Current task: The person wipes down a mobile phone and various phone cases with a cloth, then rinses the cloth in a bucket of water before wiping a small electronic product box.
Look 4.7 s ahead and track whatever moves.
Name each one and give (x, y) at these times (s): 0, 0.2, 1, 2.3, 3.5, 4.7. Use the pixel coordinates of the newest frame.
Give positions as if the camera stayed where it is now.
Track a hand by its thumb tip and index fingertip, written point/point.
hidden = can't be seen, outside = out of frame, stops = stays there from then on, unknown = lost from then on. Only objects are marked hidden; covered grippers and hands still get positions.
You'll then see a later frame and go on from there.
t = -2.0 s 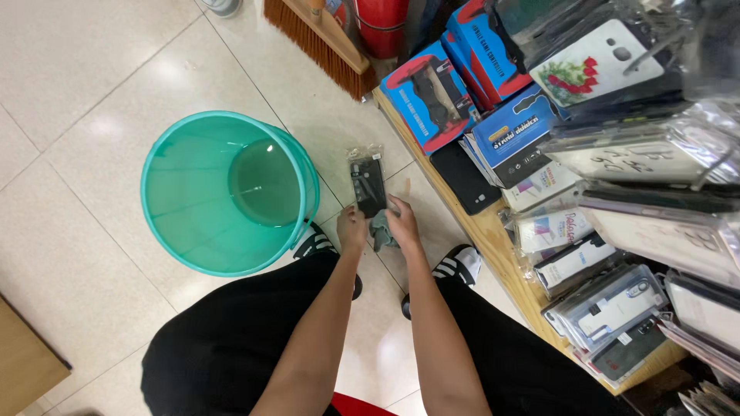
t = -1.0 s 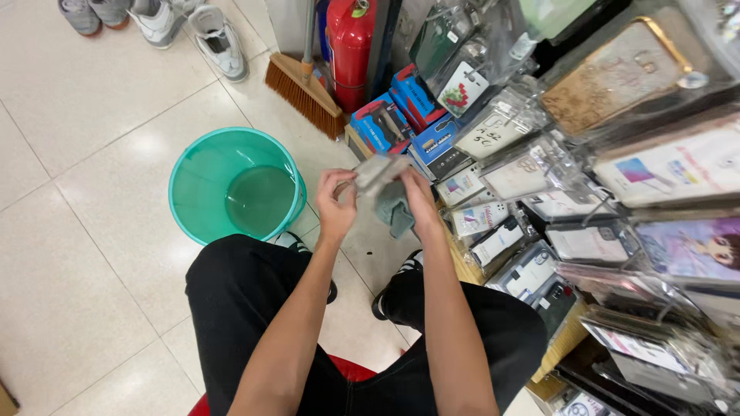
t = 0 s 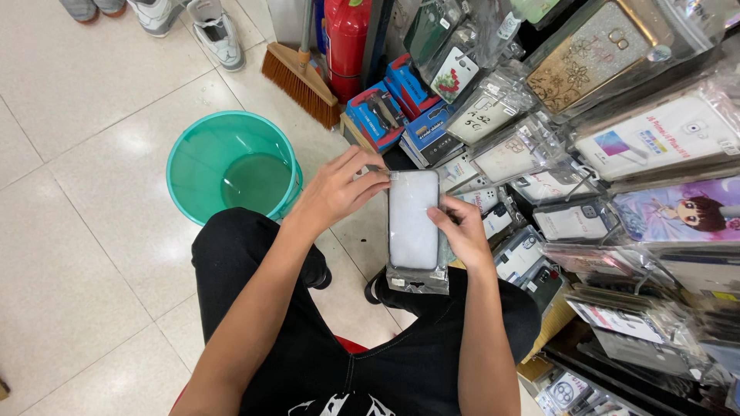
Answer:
black phone case: (414, 221) (410, 221) (397, 229) (397, 227) (362, 168) (423, 173)
clear plastic sleeve: (416, 231) (413, 231) (399, 235) (402, 233) (384, 223) (469, 151)
white insert card: (414, 221) (410, 221) (397, 229) (396, 227) (362, 168) (423, 173)
grey-green cloth: hidden hidden (434, 226) (434, 233) (430, 254) (429, 233)
left hand: (387, 177)/(388, 178) (385, 164)/(383, 173) (362, 163)/(367, 172) (385, 189)/(386, 190) (332, 128)/(337, 132) (401, 201)/(404, 167)
right hand: (435, 214)/(431, 215) (430, 213)/(428, 217) (410, 226)/(408, 228) (412, 221)/(419, 235) (405, 246)/(409, 249) (428, 202)/(428, 189)

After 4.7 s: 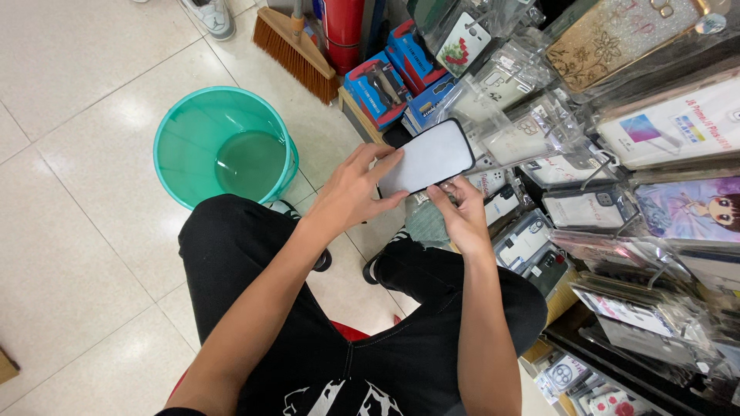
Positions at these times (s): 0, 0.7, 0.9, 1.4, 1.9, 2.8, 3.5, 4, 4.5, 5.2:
black phone case: (424, 158) (420, 165) (420, 168) (423, 169) (422, 164) (409, 160) (420, 186) (419, 202) (383, 150) (415, 196)
clear plastic sleeve: (476, 133) (455, 127) (457, 131) (462, 133) (465, 140) (445, 148) (446, 134) (430, 140) (413, 147) (389, 147)
white insert card: (424, 158) (416, 162) (413, 168) (389, 138) (395, 142) (385, 132) (414, 166) (423, 168) (360, 123) (416, 164)
grey-green cloth: (430, 222) (430, 217) (431, 216) (440, 217) (440, 217) (438, 229) (447, 178) (442, 185) (378, 203) (437, 184)
left hand: (400, 190)/(403, 152) (387, 162)/(387, 154) (387, 171)/(386, 169) (358, 142)/(360, 141) (384, 159)/(396, 147) (390, 159)/(399, 146) (412, 191)/(422, 153) (427, 185)/(433, 171) (375, 136)/(399, 139) (419, 177)/(423, 169)
right hand: (430, 189)/(430, 175) (428, 180)/(427, 175) (429, 181)/(428, 181) (442, 182)/(442, 175) (439, 175)/(442, 171) (430, 183)/(427, 173) (461, 172)/(466, 155) (451, 173)/(456, 165) (367, 201)/(377, 203) (451, 167)/(450, 161)

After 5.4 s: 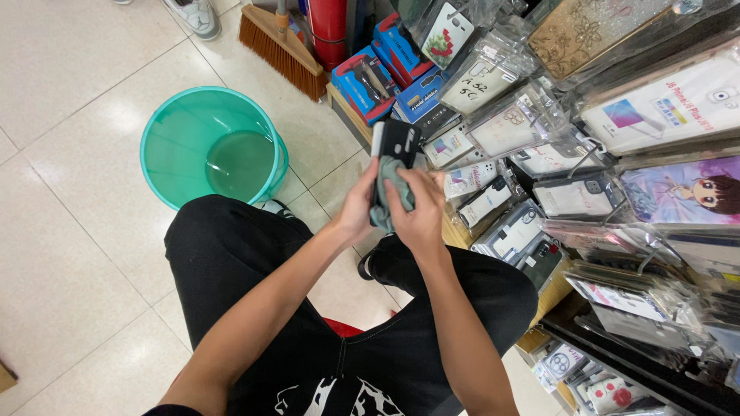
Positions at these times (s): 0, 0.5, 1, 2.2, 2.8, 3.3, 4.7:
black phone case: (395, 162) (402, 162) (407, 171) (386, 169) (386, 169) (376, 165) (382, 167)
clear plastic sleeve: (369, 142) (352, 143) (408, 117) (410, 132) (412, 133) (405, 131) (401, 126)
white insert card: (377, 141) (384, 148) (385, 138) (365, 144) (361, 144) (351, 140) (366, 142)
grey-green cloth: (392, 192) (415, 201) (420, 217) (391, 154) (389, 157) (376, 170) (386, 178)
left hand: (379, 159)/(405, 159) (408, 169)/(375, 119) (378, 158)/(399, 170) (376, 137)/(409, 150) (367, 148)/(394, 156) (355, 147)/(384, 154) (371, 147)/(396, 152)
right hand: (387, 179)/(394, 174) (396, 187)/(403, 167) (410, 185)/(407, 184) (384, 191)/(380, 153) (381, 186)/(370, 154) (374, 192)/(352, 170) (391, 184)/(396, 144)

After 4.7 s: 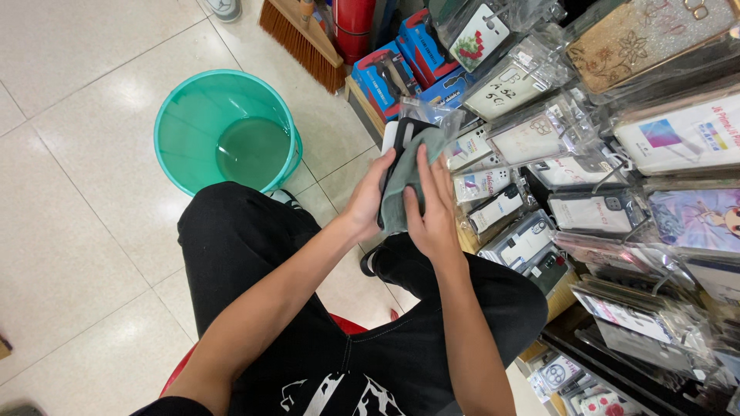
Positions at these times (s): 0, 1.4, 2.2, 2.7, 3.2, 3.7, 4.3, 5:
black phone case: (402, 168) (407, 151) (422, 176) (453, 174) (469, 156) (531, 141) (513, 157) (517, 147)
clear plastic sleeve: (425, 127) (407, 136) (413, 132) (397, 154) (388, 159) (381, 176) stops
white insert card: (388, 141) (374, 144) hidden hidden hidden (534, 144) (517, 162) (519, 151)
grey-green cloth: (408, 179) (447, 206) (441, 222) (460, 222) (459, 215) (466, 216) stops
left hand: (394, 147)/(417, 153) (376, 140)/(398, 149) (404, 154)/(419, 144) (404, 153)/(408, 131) (390, 159)/(386, 93) (389, 167)/(385, 116) (389, 155)/(383, 115) (386, 151)/(382, 118)
right hand: (412, 186)/(422, 146) (475, 178)/(457, 170) (435, 174)/(439, 179) (471, 170)/(491, 153) (489, 187)/(487, 158) (525, 167)/(502, 187) (497, 169)/(497, 168) (515, 169)/(495, 174)

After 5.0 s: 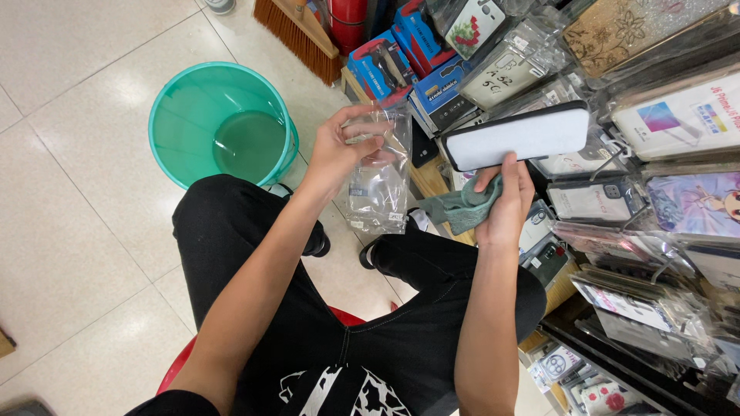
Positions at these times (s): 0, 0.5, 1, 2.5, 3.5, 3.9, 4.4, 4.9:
black phone case: (515, 135) (500, 146) (473, 146) (448, 180) (424, 171) (402, 166) (401, 170) (398, 190)
clear plastic sleeve: (379, 171) (377, 184) (373, 190) (387, 163) (398, 166) (402, 164) (401, 169) (398, 193)
white insert card: (517, 139) (501, 150) (474, 150) (460, 195) (426, 176) (402, 172) (400, 175) (397, 191)
grey-green cloth: (462, 206) (456, 201) (461, 210) (448, 206) (436, 213) (433, 211) (418, 213) (431, 209)
left hand: (382, 141)/(377, 107) (400, 152)/(410, 143) (403, 159)/(407, 156) (401, 145)/(403, 122) (404, 146)/(412, 138) (405, 142)/(412, 133) (406, 144)/(410, 133) (402, 141)/(396, 115)
right hand: (512, 158)/(493, 163) (469, 163)/(477, 160) (458, 169)/(456, 176) (448, 177)/(440, 172) (420, 177)/(431, 159) (423, 169)/(447, 150) (418, 166)/(419, 161) (417, 173)/(424, 169)

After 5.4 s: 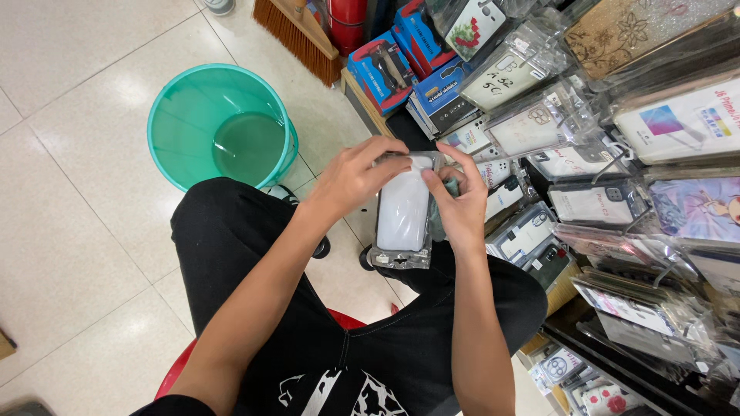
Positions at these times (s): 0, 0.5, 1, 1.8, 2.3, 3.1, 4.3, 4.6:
black phone case: (404, 203) (408, 200) (407, 187) (408, 149) (413, 132) (417, 147) (396, 159) (385, 150)
clear plastic sleeve: (404, 209) (409, 205) (406, 190) (412, 146) (419, 120) (423, 131) (404, 144) (390, 134)
white insert card: (404, 205) (408, 201) (407, 188) hidden hidden hidden hidden hidden
grey-green cloth: (438, 210) (441, 206) (438, 205) (484, 162) (468, 220) (393, 177) (397, 170) (388, 160)
left hand: (404, 163)/(409, 161) (410, 163)/(412, 162) (408, 156)/(400, 145) (383, 135)/(402, 135) (395, 178)/(396, 103) (366, 118)/(419, 122) (382, 139)/(416, 150) (376, 125)/(400, 130)
right hand: (426, 170)/(440, 143) (431, 168)/(433, 163) (450, 163)/(466, 157) (411, 176)/(404, 175) (496, 204)/(500, 164) (398, 186)/(414, 181) (411, 185)/(396, 172) (390, 184)/(379, 158)

